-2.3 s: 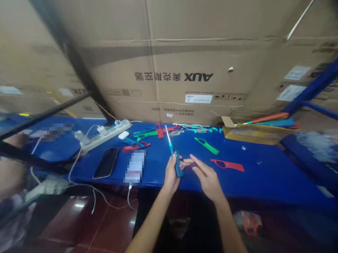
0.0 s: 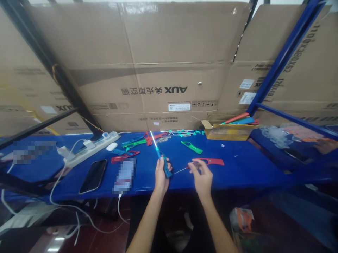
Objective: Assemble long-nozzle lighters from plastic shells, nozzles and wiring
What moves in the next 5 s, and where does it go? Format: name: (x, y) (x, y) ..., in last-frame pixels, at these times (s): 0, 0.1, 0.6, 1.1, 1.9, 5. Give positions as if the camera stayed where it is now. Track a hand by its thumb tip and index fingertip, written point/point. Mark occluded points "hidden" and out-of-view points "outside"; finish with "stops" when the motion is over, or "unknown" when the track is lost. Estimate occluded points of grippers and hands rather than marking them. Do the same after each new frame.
blue long-nozzle lighter: (164, 162) (162, 162) (168, 158) (191, 159) (191, 157) hidden
small screwdriver: (185, 169) (194, 171) (188, 155) stops
red lighter shell half: (148, 139) (148, 139) (148, 139) (148, 139) (148, 139) (155, 144)
left hand: (164, 156)/(165, 157) (161, 156)/(165, 156) (171, 159)/(165, 154) (171, 157)/(175, 158) (171, 159)/(174, 159) (166, 153)/(164, 153)
right hand: (191, 163)/(192, 160) (197, 158)/(195, 156) (174, 157)/(172, 152) (190, 161)/(189, 160) (192, 160)/(192, 159) unknown

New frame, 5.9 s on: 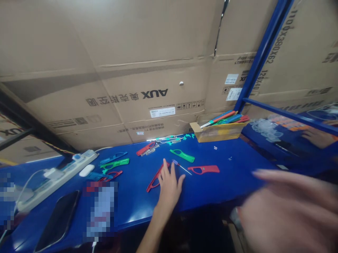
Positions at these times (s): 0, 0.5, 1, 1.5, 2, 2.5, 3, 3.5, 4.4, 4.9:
red lighter shell half: (155, 180) (154, 182) (154, 185) (172, 169) (172, 169) (172, 169) (172, 169) (172, 169) (172, 169) (164, 177)
metal nozzle with green collar and wires: hidden hidden hidden (171, 136) (171, 131) (155, 152) (151, 173) (158, 188) (145, 188) (144, 191)
left hand: (180, 172)/(173, 162) (173, 149)/(168, 145) (178, 168)/(169, 159) (170, 140)/(170, 141) (168, 134)/(168, 134) (164, 157)/(165, 154) (164, 175)/(168, 172) (179, 212)/(185, 201) (156, 187)/(161, 182) (156, 187)/(162, 179)

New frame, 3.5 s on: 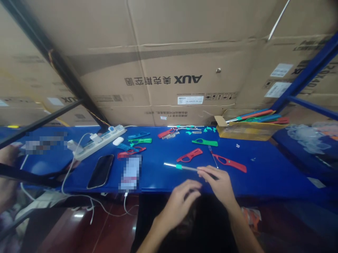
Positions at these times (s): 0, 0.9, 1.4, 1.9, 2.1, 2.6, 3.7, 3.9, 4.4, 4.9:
metal nozzle with green collar and wires: (180, 167) (164, 165) (164, 166) (164, 162) (164, 161) (165, 164) stops
left hand: (197, 190)/(203, 183) (173, 166)/(178, 164) (175, 166)/(181, 161) (175, 158)/(177, 155) (175, 158)/(177, 155) (178, 161)/(181, 159) (180, 162)/(180, 162) (180, 162)/(180, 161) (182, 164)/(182, 163) (182, 164)/(182, 162)
right hand: (199, 172)/(196, 171) (231, 165)/(229, 160) (188, 159)/(184, 156) (191, 153)/(190, 153) (192, 156)/(190, 157) (195, 162)/(192, 162) (195, 160)/(191, 160) (195, 160)/(191, 160) (197, 162)/(193, 163) (197, 163)/(194, 163)

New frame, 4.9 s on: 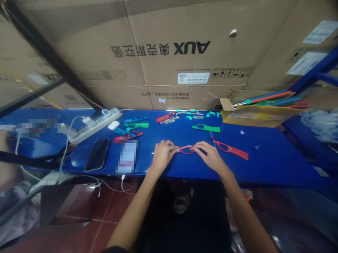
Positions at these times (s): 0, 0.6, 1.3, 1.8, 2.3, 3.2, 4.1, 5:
red lighter shell half: (188, 150) (189, 150) (191, 149) (191, 149) (192, 150) (195, 149) (192, 150) (190, 148)
left hand: (180, 150)/(180, 149) (179, 150)/(179, 148) (178, 147)/(178, 149) (180, 148)/(180, 149) (178, 148)/(179, 149) (188, 147)/(187, 148) (182, 143)/(182, 144) (182, 143)/(182, 145)

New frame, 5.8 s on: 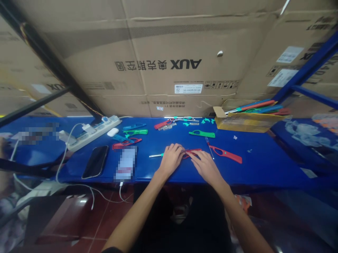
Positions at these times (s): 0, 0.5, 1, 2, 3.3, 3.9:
left hand: (185, 152)/(184, 152) (183, 152)/(184, 154) (181, 152)/(184, 152) (173, 156)/(174, 154) (174, 157)/(175, 153) (185, 127)/(187, 124)
right hand: (193, 160)/(187, 153) (192, 160)/(186, 154) (194, 162)/(184, 155) (183, 161)/(182, 154) (183, 162)/(182, 153) (193, 154)/(190, 147)

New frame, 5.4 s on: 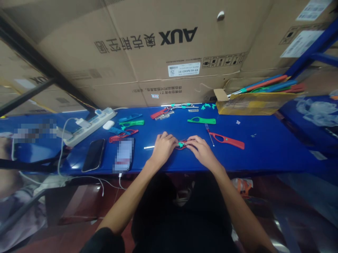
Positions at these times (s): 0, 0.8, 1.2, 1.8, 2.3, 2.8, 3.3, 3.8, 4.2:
left hand: (178, 143)/(177, 144) (179, 143)/(177, 145) (180, 144)/(179, 144) (181, 144)/(181, 144) (178, 147)/(180, 141) (171, 145)/(172, 146) (172, 144)/(171, 141) (178, 141)/(179, 143) (176, 140)/(177, 142)
right hand: (188, 145)/(184, 145) (187, 147)/(186, 145) (188, 147)/(180, 140) (188, 147)/(182, 139) (186, 148)/(180, 144) (184, 151)/(181, 147) stops

